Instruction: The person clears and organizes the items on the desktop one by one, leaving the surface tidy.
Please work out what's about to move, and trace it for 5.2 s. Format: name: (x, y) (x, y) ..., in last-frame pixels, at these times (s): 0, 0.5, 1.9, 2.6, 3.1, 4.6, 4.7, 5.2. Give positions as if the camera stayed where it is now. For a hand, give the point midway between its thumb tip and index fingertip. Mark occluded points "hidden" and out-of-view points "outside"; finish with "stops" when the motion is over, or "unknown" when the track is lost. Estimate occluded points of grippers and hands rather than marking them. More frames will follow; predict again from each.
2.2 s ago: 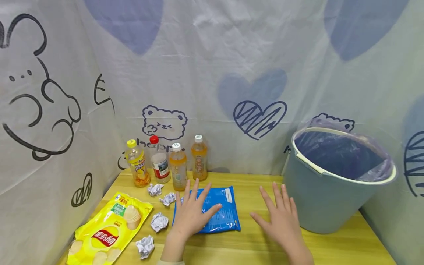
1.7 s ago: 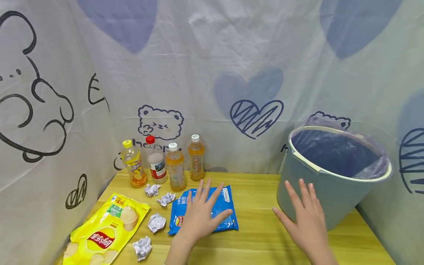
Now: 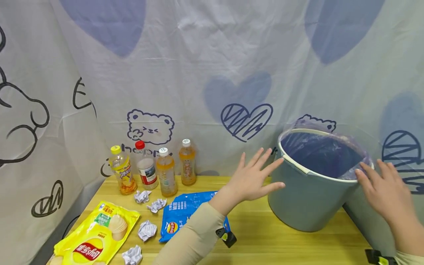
blue-gray trash bin with purple liner: (315, 180) (315, 180) (307, 178) (296, 181) (287, 185) (269, 194) stops
left hand: (278, 169) (290, 152) (285, 151) unknown
right hand: (351, 164) (347, 151) (332, 151) (318, 152) (310, 155) (290, 163) stops

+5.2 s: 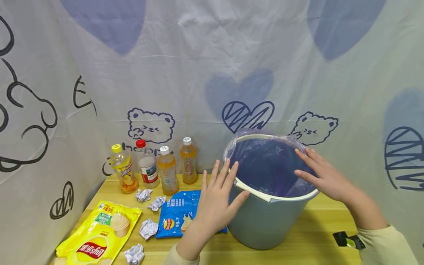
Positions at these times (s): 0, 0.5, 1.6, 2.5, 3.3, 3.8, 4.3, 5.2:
blue Lay's chip bag: (188, 213) (188, 213) (188, 213) (193, 213) (194, 210) (193, 207) (192, 204) (188, 202)
left hand: (241, 174) (222, 182) (191, 216) (188, 221) (189, 216) (186, 212) (185, 206) (177, 198)

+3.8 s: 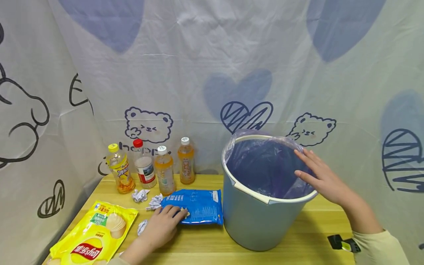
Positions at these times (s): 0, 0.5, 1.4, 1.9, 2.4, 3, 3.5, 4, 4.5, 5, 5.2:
blue Lay's chip bag: (191, 208) (190, 204) (185, 203) (180, 198) (174, 189) (168, 156) (201, 138) (216, 147) (226, 153) (232, 154) (240, 160)
left hand: (183, 212) (182, 207) (174, 198) (167, 194) (158, 185) (149, 155) (190, 137) (210, 148) (221, 155) (228, 159) (230, 158)

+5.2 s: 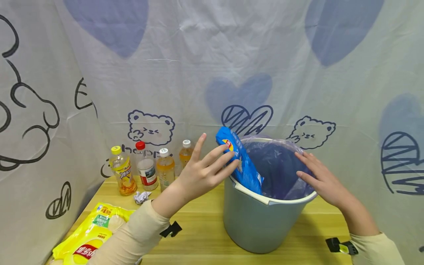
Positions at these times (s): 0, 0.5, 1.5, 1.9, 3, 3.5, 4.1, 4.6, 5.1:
blue Lay's chip bag: (241, 162) (245, 164) (245, 164) (250, 165) (267, 168) (265, 168) stops
left hand: (231, 160) (217, 150) (219, 148) (233, 150) (247, 160) (234, 159) (259, 145) (285, 138) (288, 140)

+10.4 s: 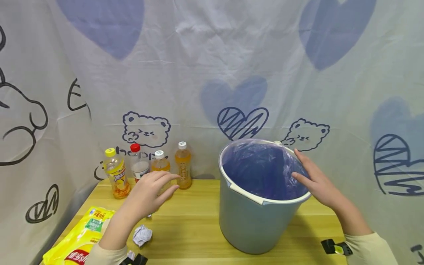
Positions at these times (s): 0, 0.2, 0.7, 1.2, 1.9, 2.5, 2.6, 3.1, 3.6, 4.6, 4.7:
crumpled white paper ball: (130, 256) (130, 256) (130, 256) (130, 256) (130, 256) (124, 264) (124, 264) (126, 262) (140, 245) (177, 189) (182, 183)
left hand: (180, 181) (170, 187) (153, 200) (147, 210) (139, 248) (137, 261) (136, 260) (138, 256) (150, 239) (185, 186) (189, 181)

